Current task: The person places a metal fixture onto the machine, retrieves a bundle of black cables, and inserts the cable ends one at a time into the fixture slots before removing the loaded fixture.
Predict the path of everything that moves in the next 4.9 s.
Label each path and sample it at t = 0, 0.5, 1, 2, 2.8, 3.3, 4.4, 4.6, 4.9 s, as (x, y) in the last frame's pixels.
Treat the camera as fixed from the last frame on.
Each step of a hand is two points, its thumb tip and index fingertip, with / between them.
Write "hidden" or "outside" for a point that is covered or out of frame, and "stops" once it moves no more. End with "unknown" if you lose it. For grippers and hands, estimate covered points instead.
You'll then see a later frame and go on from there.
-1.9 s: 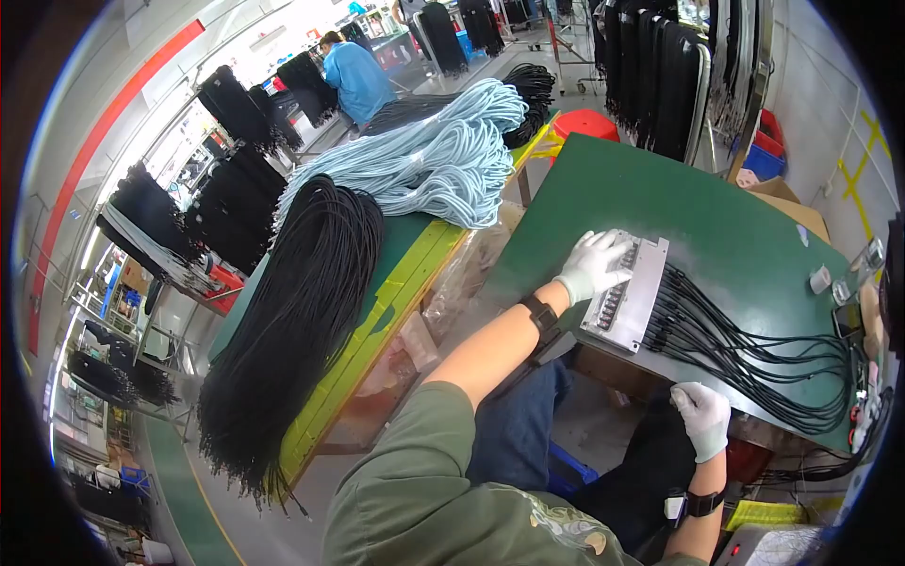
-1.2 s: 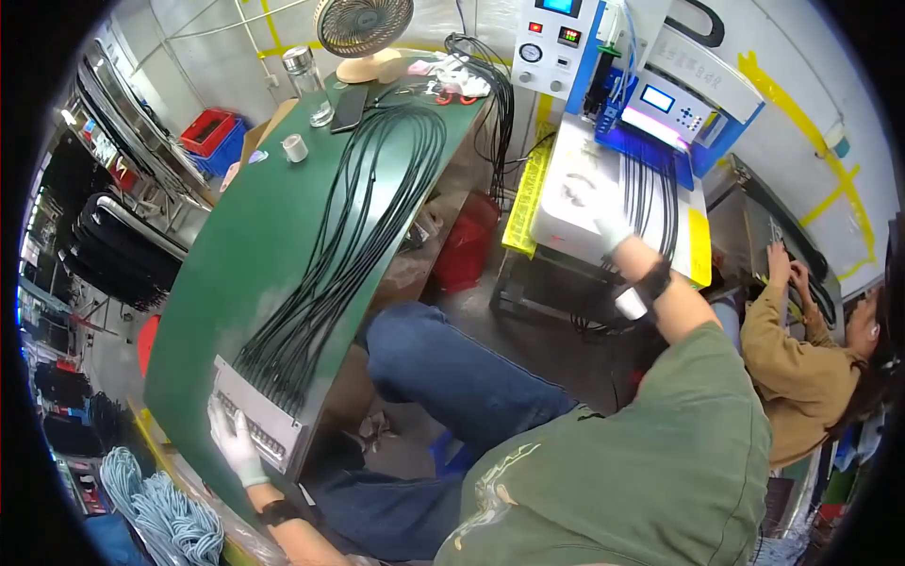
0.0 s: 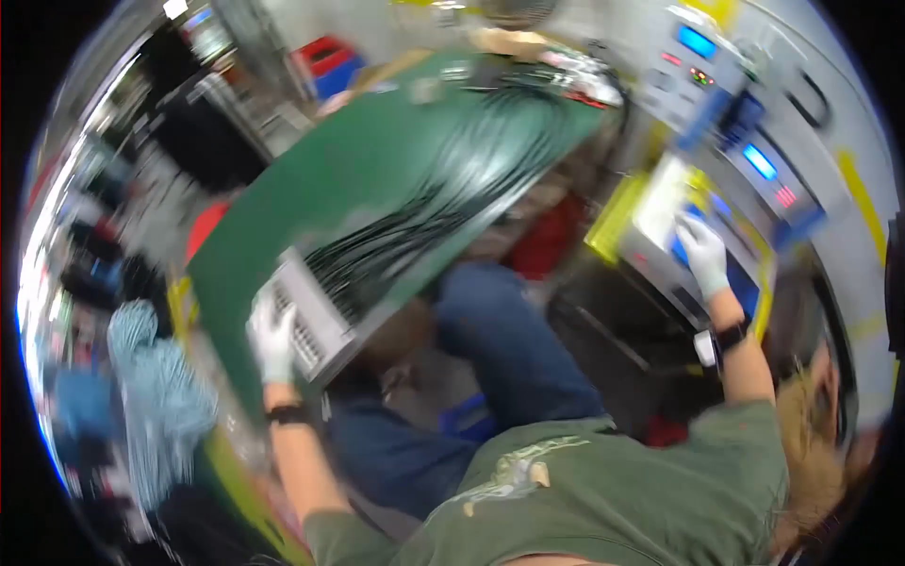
slotted metal cable fixture: (308, 317) (308, 317) (308, 317) (310, 290) (312, 273) (578, 79) (730, 260) stops
slotted metal cable fixture: hidden (732, 260) (713, 228) (369, 303) (368, 310) (359, 304) (331, 281) (327, 281) (316, 282)
bundle of black cables: (431, 212) (431, 212) (431, 212) (506, 140) (451, 209) (572, 179) (701, 319) (693, 317) (677, 334)
bundle of black cables: (699, 313) (678, 335) (681, 277) (458, 314) (461, 315) (432, 337) (437, 327) (436, 330) (428, 332)
left hand: (288, 310)/(271, 288) (280, 309)/(265, 288) (352, 310)/(338, 290) (381, 330)/(374, 315) (373, 349)/(370, 326) (334, 355)/(324, 320) (307, 314)/(309, 295) (301, 316)/(302, 298) (293, 324)/(295, 306)
right hand: (680, 229)/(680, 218) (757, 275)/(763, 277) (764, 225)/(755, 219) (290, 257)/(307, 239) (279, 249)/(295, 225) (721, 53)/(701, 48) (760, 275)/(767, 270) (763, 271)/(773, 266) (757, 282)/(764, 286)

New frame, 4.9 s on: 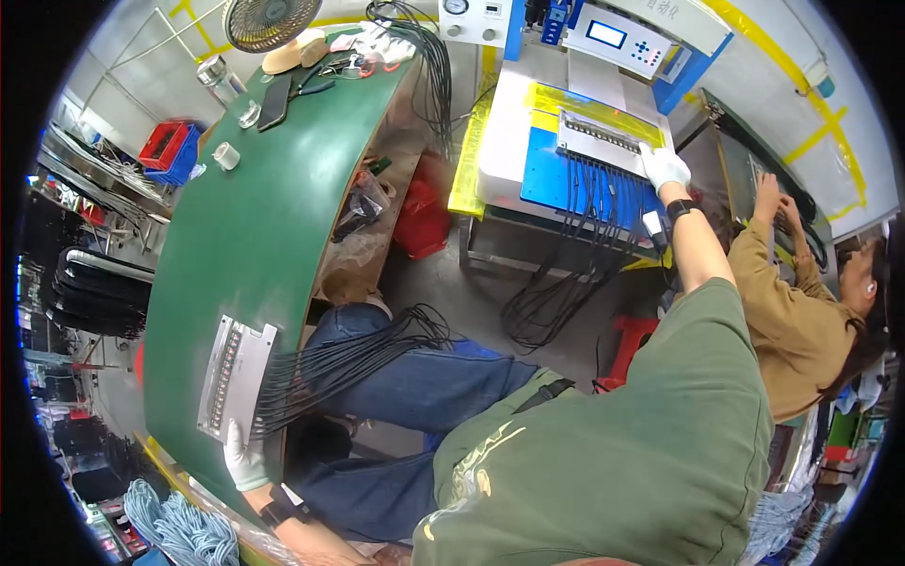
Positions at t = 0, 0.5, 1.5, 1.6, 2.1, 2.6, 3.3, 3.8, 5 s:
slotted metal cable fixture: (236, 379) (245, 363) (260, 348) (258, 348) (251, 399) (263, 385) (263, 390) (219, 485) (248, 437)
bundle of black cables: (587, 241) (607, 217) hidden hidden hidden hidden hidden hidden hidden
bundle of black cables: (346, 368) (355, 356) (328, 337) (323, 339) (324, 344) (307, 362) (332, 381) (271, 424) (175, 378)
left hand: (236, 429)/(230, 411) (234, 410)/(232, 393) (278, 393)/(246, 402) (281, 393)/(247, 400) (238, 516)/(226, 502) (289, 425)/(240, 408) (291, 423)/(240, 405) (201, 437)/(234, 413) (270, 480)/(265, 482)
right hand: (647, 152)/(658, 151) (672, 228)/(680, 201) (273, 287)/(289, 279) (263, 279)/(279, 273) (351, 310)/(350, 300) (323, 391)/(303, 381) (347, 399)/(359, 404) (357, 411)/(350, 402) (286, 366)/(248, 366)

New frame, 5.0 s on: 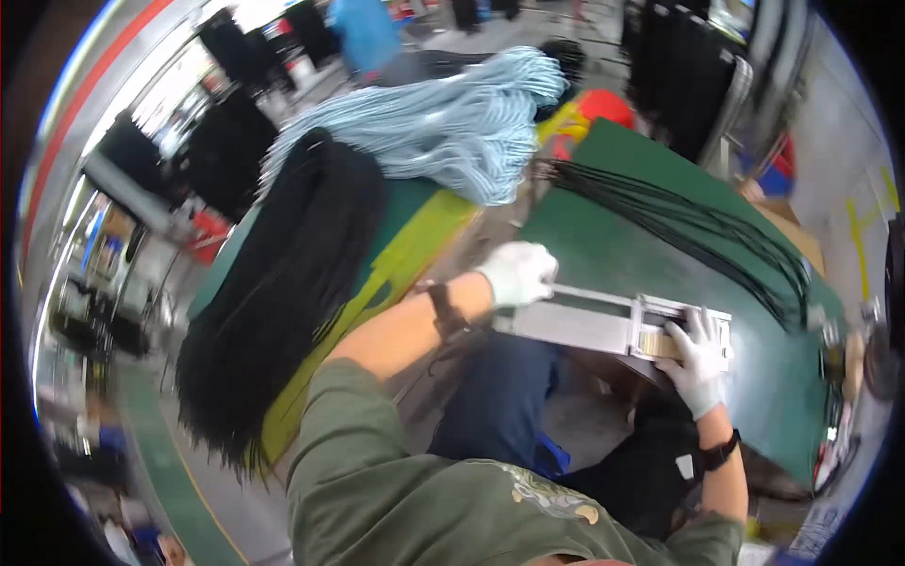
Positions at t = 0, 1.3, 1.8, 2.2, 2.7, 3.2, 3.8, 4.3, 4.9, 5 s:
slotted metal cable fixture: (629, 324) (621, 326) (622, 326) (622, 325) (624, 322) (641, 309) stops
bundle of black cables: hidden hidden hidden hidden hidden (353, 281) (266, 243) (326, 289) (744, 386) (743, 387)
left hand: (546, 293)/(542, 282) (311, 158)/(317, 155) (304, 161)/(316, 157) (315, 153)/(317, 158) (301, 160)/(297, 160) (435, 310)/(417, 301) (280, 303)/(280, 288) (149, 333)/(148, 315) (643, 322)/(646, 312) (653, 332)/(656, 321)
right hand: (661, 365)/(673, 325) (658, 340)/(676, 302) (659, 340)/(677, 302) (659, 340)/(676, 302) (668, 331)/(678, 298) (429, 259)/(414, 267) (255, 256)/(275, 274) (714, 180)/(687, 147) (844, 388)/(850, 382) (812, 365)/(821, 354)

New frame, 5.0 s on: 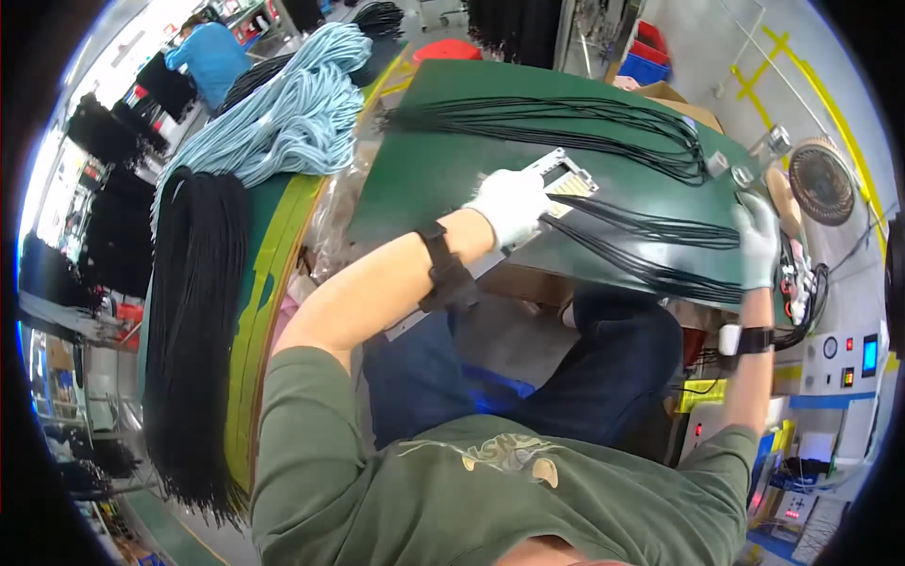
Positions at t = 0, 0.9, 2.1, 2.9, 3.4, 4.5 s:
slotted metal cable fixture: (544, 198) (496, 246) (492, 230) stops
bundle of black cables: (658, 248) (670, 245) (656, 237) (638, 231) (643, 233) (657, 237)
left hand: (536, 224)/(536, 213) (463, 270)/(458, 231) (479, 217)/(474, 211) (488, 227)/(481, 226) (466, 213)/(467, 209) (509, 244)/(508, 227)
right hand: (736, 211)/(742, 198) (582, 229)/(584, 215) (541, 236)/(545, 227) (505, 241)/(510, 230) (538, 236)/(540, 232) (557, 213)/(562, 208)

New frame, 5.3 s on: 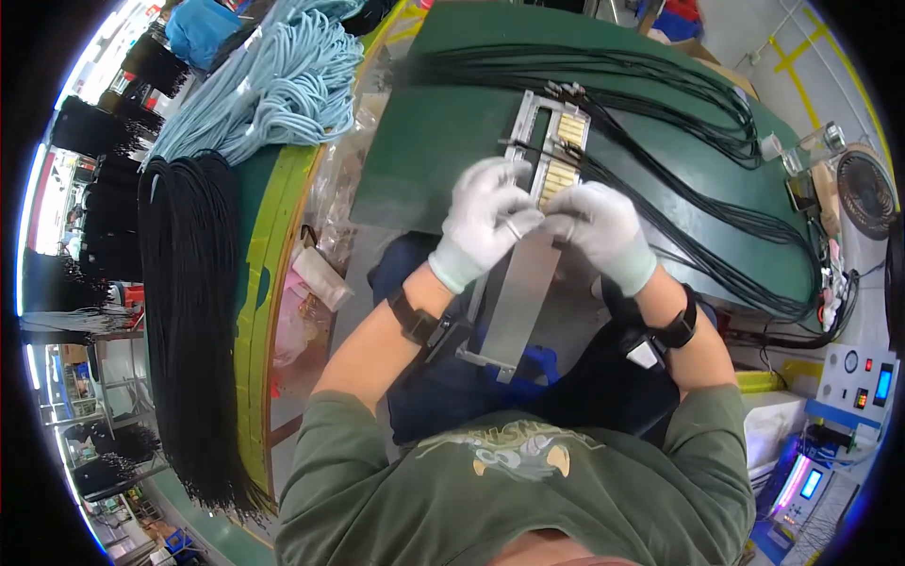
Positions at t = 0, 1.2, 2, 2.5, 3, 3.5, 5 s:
bundle of black cables: (707, 231) (708, 249) stops
left hand: (528, 223)/(522, 219) (543, 240)/(547, 215) (541, 214)/(525, 214) (538, 221)/(532, 222) (504, 193)/(496, 191) (500, 192)/(499, 184) (511, 182)/(508, 178)
right hand: (548, 237)/(554, 213) (579, 218)/(584, 212) (556, 229)/(563, 211) (544, 233)/(554, 217) (584, 222)/(588, 219) (590, 223)/(593, 218) (582, 216)/(583, 213)

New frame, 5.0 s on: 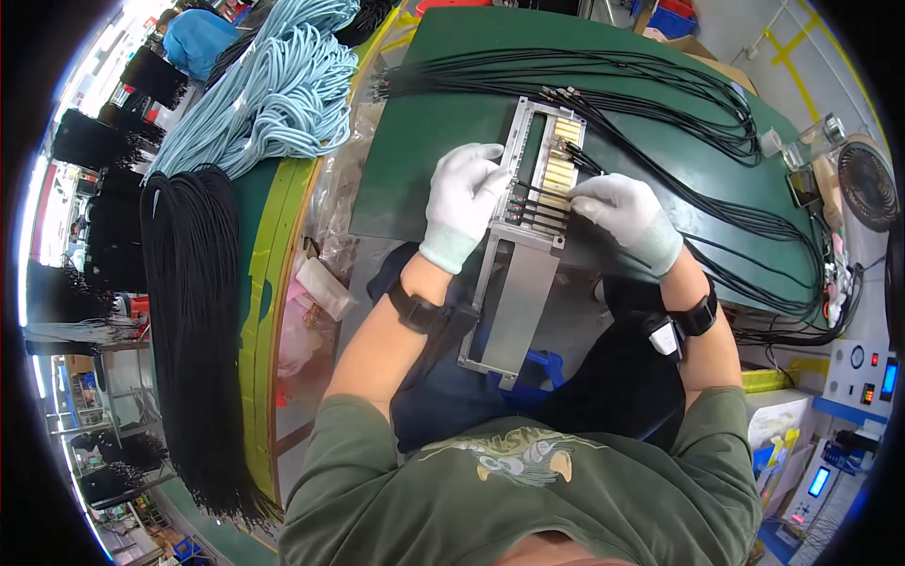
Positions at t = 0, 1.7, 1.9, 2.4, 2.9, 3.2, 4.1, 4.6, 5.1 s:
left hand: (503, 175)/(500, 171) (511, 169)/(504, 166) (500, 167)/(495, 163) (532, 188)/(533, 169) (538, 187)/(534, 174) (536, 177)/(525, 172) (518, 169)/(516, 159) (532, 179)/(526, 164) (505, 157)/(499, 152)
right hand: (578, 208)/(579, 204) (574, 195)/(576, 191) (584, 192)/(586, 192) (576, 198)/(581, 195) (598, 171)/(607, 165) (554, 193)/(558, 182) (578, 191)/(585, 191) (591, 169)/(598, 164) (579, 179)/(580, 176)

